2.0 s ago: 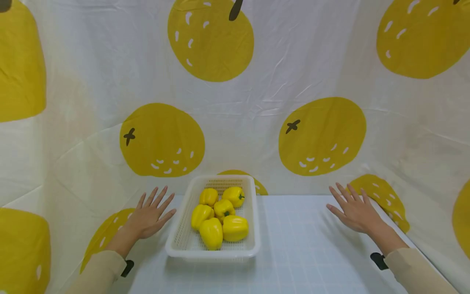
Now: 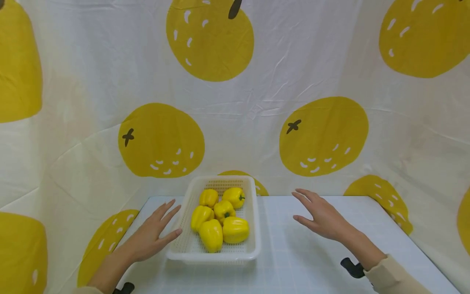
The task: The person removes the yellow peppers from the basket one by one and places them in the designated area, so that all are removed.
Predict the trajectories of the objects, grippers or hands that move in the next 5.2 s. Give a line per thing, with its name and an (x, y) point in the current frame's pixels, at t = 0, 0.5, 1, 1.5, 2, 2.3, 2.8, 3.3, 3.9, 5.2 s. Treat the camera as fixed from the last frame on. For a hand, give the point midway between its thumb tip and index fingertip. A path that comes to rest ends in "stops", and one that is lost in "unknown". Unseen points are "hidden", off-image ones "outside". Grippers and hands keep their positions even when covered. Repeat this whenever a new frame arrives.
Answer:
yellow bell pepper: (236, 230) (236, 230) (236, 230) (236, 230) (236, 230) (236, 230) (236, 230) (233, 231) (234, 223) (244, 208)
left hand: (178, 220) (178, 224) (178, 231) (179, 234) stops
right hand: (294, 208) (281, 213) (265, 218) (250, 222) (239, 223) (232, 227) (226, 234) (227, 235) (229, 226) (242, 205)

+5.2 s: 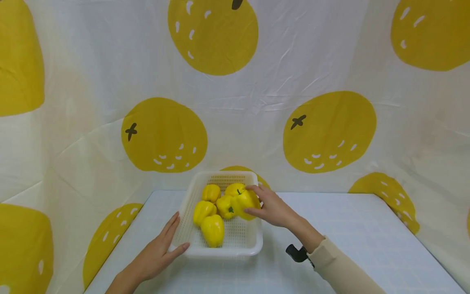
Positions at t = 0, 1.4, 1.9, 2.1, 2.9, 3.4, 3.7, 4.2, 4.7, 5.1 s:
yellow bell pepper: (245, 205) (271, 193) (275, 195) stops
right hand: (244, 201) (274, 190) (278, 192) (278, 192) (279, 194) (282, 194) (287, 195) (288, 196) (281, 199) (271, 203)

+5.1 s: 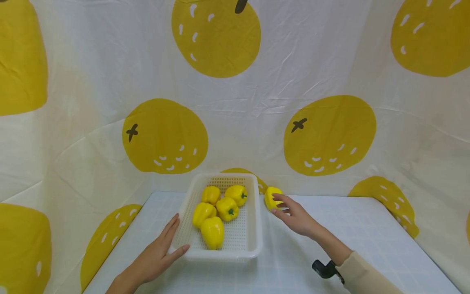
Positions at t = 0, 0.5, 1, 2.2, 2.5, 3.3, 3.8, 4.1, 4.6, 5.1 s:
yellow bell pepper: (212, 233) (212, 233) (212, 233) (212, 233) (211, 233) (215, 228) (229, 215) (238, 209) (257, 203) (272, 201)
right hand: (271, 205) (256, 212) (238, 218) (207, 233) (205, 232) (212, 226) (228, 210) (238, 205) (256, 200) (274, 199)

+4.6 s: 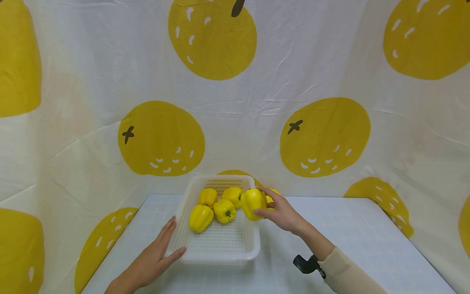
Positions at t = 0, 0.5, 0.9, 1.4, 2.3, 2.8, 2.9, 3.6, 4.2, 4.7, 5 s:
yellow bell pepper: (254, 204) (269, 202) (287, 200) (295, 200) stops
right hand: (253, 202) (271, 200) (287, 197) (296, 197) (295, 198) (296, 199) (297, 199) (293, 198) (266, 201) (243, 208) (228, 211)

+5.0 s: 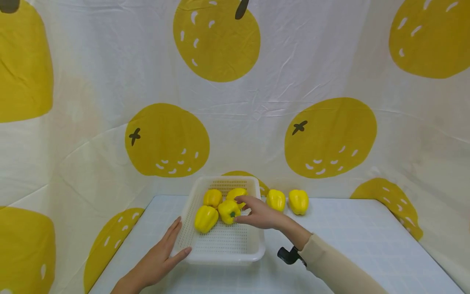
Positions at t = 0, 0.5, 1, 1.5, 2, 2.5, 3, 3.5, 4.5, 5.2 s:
yellow bell pepper: (206, 219) (206, 219) (206, 219) (205, 224) (204, 225) (210, 214) (228, 207) (247, 206) (287, 203) (317, 200)
right hand: (232, 212) (212, 212) (207, 217) (204, 220) (202, 220) (208, 210) (224, 203) (246, 203) (288, 200) (319, 197)

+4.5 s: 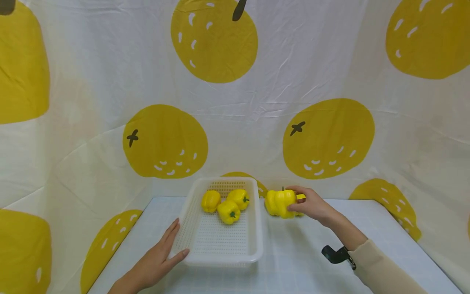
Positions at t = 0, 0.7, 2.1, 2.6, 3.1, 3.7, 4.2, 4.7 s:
yellow bell pepper: (286, 203) (315, 201) (321, 205) stops
right hand: (286, 200) (318, 197) (327, 201) (328, 199) (330, 199) (330, 200) (310, 201) (285, 201)

